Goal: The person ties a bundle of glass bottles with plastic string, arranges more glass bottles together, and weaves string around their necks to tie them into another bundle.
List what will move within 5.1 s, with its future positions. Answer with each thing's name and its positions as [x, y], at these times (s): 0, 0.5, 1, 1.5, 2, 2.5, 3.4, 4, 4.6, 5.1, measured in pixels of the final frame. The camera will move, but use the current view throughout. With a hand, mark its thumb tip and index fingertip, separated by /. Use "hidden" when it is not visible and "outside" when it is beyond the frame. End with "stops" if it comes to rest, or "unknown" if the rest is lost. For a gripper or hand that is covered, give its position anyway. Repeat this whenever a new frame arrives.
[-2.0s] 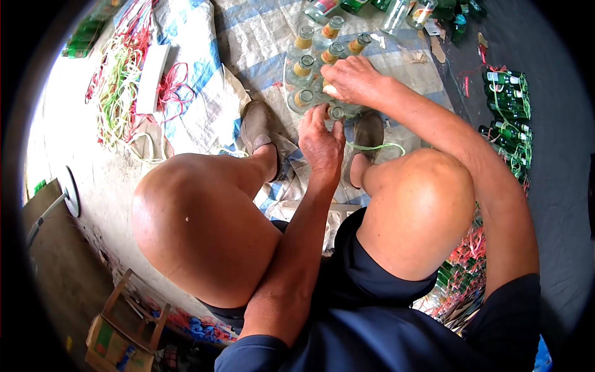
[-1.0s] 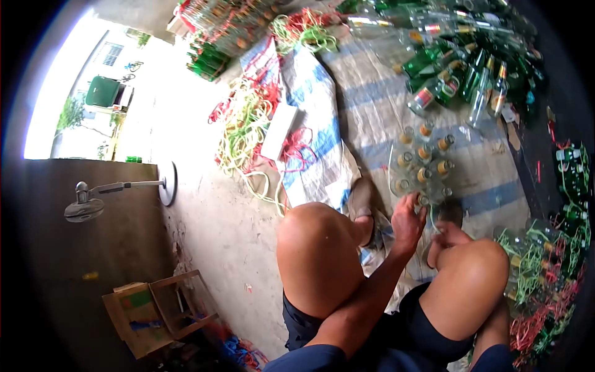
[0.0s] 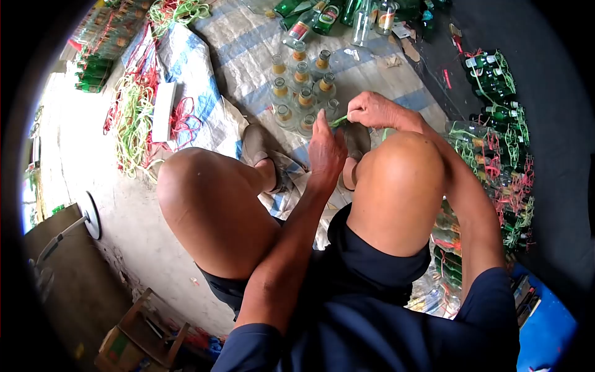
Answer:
light green plastic string: [339, 121] [334, 104] [352, 115] [351, 114] [362, 130] [373, 140] [355, 124] [351, 107] [314, 89] [264, 88]
left hand: [339, 131]/[323, 110] [339, 109]/[325, 96] [335, 109]/[326, 95] [337, 110]/[333, 101] [337, 109]/[335, 103] [336, 116]/[337, 107] [345, 132]/[345, 127] [317, 128]/[323, 126] [297, 129]/[304, 131] [281, 127]/[287, 127]
right hand: [353, 117]/[356, 120] [339, 103]/[344, 104] [332, 92]/[336, 94] [342, 91]/[344, 94] [348, 105]/[351, 107] [352, 115]/[354, 116] [365, 130]/[368, 127] [390, 93]/[396, 98] [345, 57]/[352, 57] [270, 51]/[274, 50]

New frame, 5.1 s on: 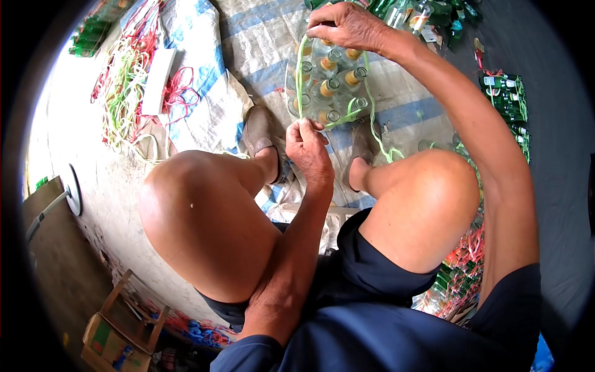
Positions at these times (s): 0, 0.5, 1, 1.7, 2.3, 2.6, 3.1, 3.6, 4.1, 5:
light green plastic string: [299, 74] [295, 68] [297, 67] [298, 64] [298, 69] [318, 119] [340, 119] [373, 84] [354, 112] [351, 113]
left hand: [304, 121]/[310, 122] [298, 110]/[306, 113] [300, 108]/[307, 110] [300, 109]/[305, 110] [302, 108]/[305, 109] [310, 122]/[314, 121] [362, 119]/[346, 101] [364, 109]/[355, 95] stops
right hand: [311, 31]/[314, 30] [296, 32]/[305, 25] [326, 23]/[336, 21] [333, 25]/[344, 29] [365, 43]/[369, 52] [375, 65]/[374, 73] [390, 90]/[389, 90] [380, 104]/[382, 104] [375, 109]/[376, 110] [375, 126]/[373, 123]

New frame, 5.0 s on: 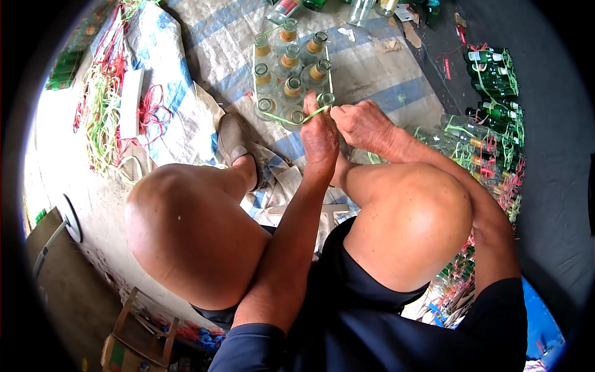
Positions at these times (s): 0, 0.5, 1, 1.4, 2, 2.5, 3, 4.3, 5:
light green plastic string: [317, 112] [315, 112] [307, 117] [302, 120] [311, 114] [315, 111] [316, 110] [340, 110] [341, 125]
left hand: [330, 108]/[316, 93] [329, 111]/[315, 93] [330, 112]/[319, 98] [332, 116]/[328, 111] [326, 109]/[323, 106] [330, 104]/[317, 91] [330, 105]/[316, 91] [342, 121]/[342, 121] [333, 116]/[337, 118]
right hand: [345, 122]/[343, 119] [342, 122]/[340, 120] [331, 118]/[331, 116] [325, 117]/[325, 116] [315, 101]/[314, 100] [312, 92]/[320, 84] [323, 87]/[333, 83] [351, 134]/[353, 144] [404, 160]/[402, 164]

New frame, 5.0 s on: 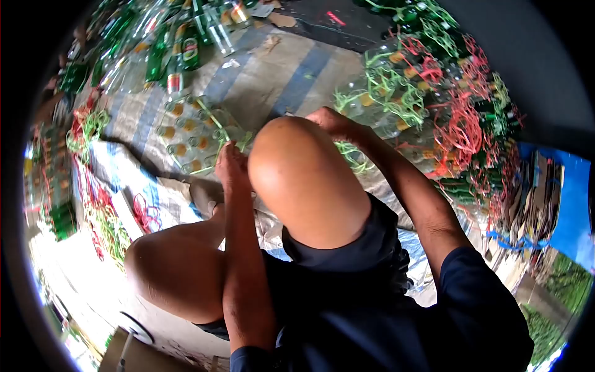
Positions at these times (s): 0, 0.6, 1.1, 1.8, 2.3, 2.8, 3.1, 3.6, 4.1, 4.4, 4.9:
light green plastic string: [237, 144] [350, 142] [232, 147] [217, 153] [214, 160] [215, 160] [215, 158] [212, 155] [212, 152] stops
left hand: [230, 142]/[235, 141] [243, 139]/[247, 139] [228, 147]/[230, 145] [218, 159]/[219, 160] [215, 160]/[218, 165] [214, 162]/[220, 167] [218, 163]/[229, 167] [217, 156]/[229, 150] [218, 153]/[229, 150] stops
right hand: [308, 128]/[314, 132] [405, 150]/[405, 158] [386, 194]/[386, 185] [223, 121]/[219, 121] [218, 145]/[215, 150] [217, 147]/[217, 149] [210, 151]/[209, 152] [200, 149]/[197, 146] [195, 139]/[196, 133] [191, 134]/[193, 126] [187, 132]/[191, 124]

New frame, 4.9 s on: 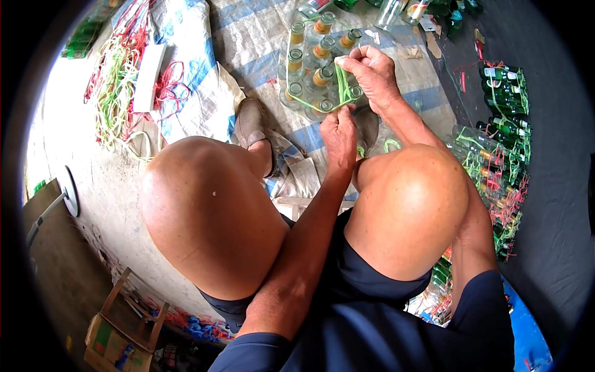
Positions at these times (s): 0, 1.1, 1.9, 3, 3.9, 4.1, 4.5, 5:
light green plastic string: [343, 98] [337, 104] [321, 80] [337, 106] [346, 99] [346, 97] [342, 99] [339, 100]
left hand: [344, 104]/[352, 116] [343, 107]/[352, 111] [346, 109]/[352, 113] [340, 114]/[349, 115] [344, 113]/[335, 116] [338, 103]/[329, 103] [325, 88]/[320, 89] [319, 99]/[312, 94]
right hand: [340, 62]/[348, 60] [335, 78]/[319, 68] [334, 78]/[318, 69] [349, 103]/[333, 65] [348, 103]/[333, 68] [348, 104]/[333, 69] [344, 104]/[334, 69] [344, 102]/[332, 68]

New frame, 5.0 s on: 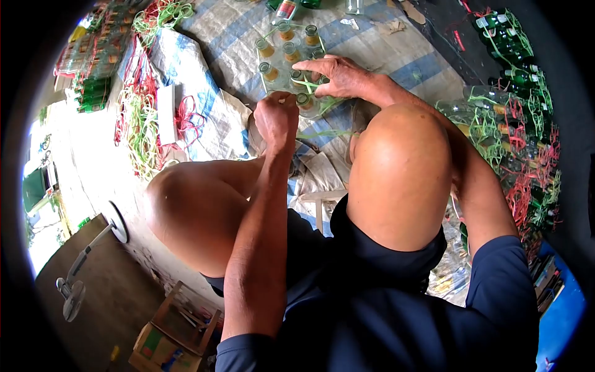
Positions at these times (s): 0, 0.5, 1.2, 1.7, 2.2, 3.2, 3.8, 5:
light green plastic string: [310, 92] [307, 92] [303, 94] [291, 105] [293, 104] [291, 99] [293, 91] [295, 91]
left hand: [289, 97]/[286, 94] [289, 102]/[292, 101] [292, 107]/[292, 106] [291, 105]/[292, 104] [290, 99]/[294, 107] [288, 98]/[296, 103] [289, 98]/[296, 103] [284, 105]/[288, 105]
right hand: [317, 92]/[294, 68] [318, 94]/[293, 67] [317, 91]/[288, 71] [295, 87]/[287, 95] [298, 90]/[292, 102] [297, 81]/[294, 78] [298, 65]/[300, 62] [295, 64]/[295, 64]

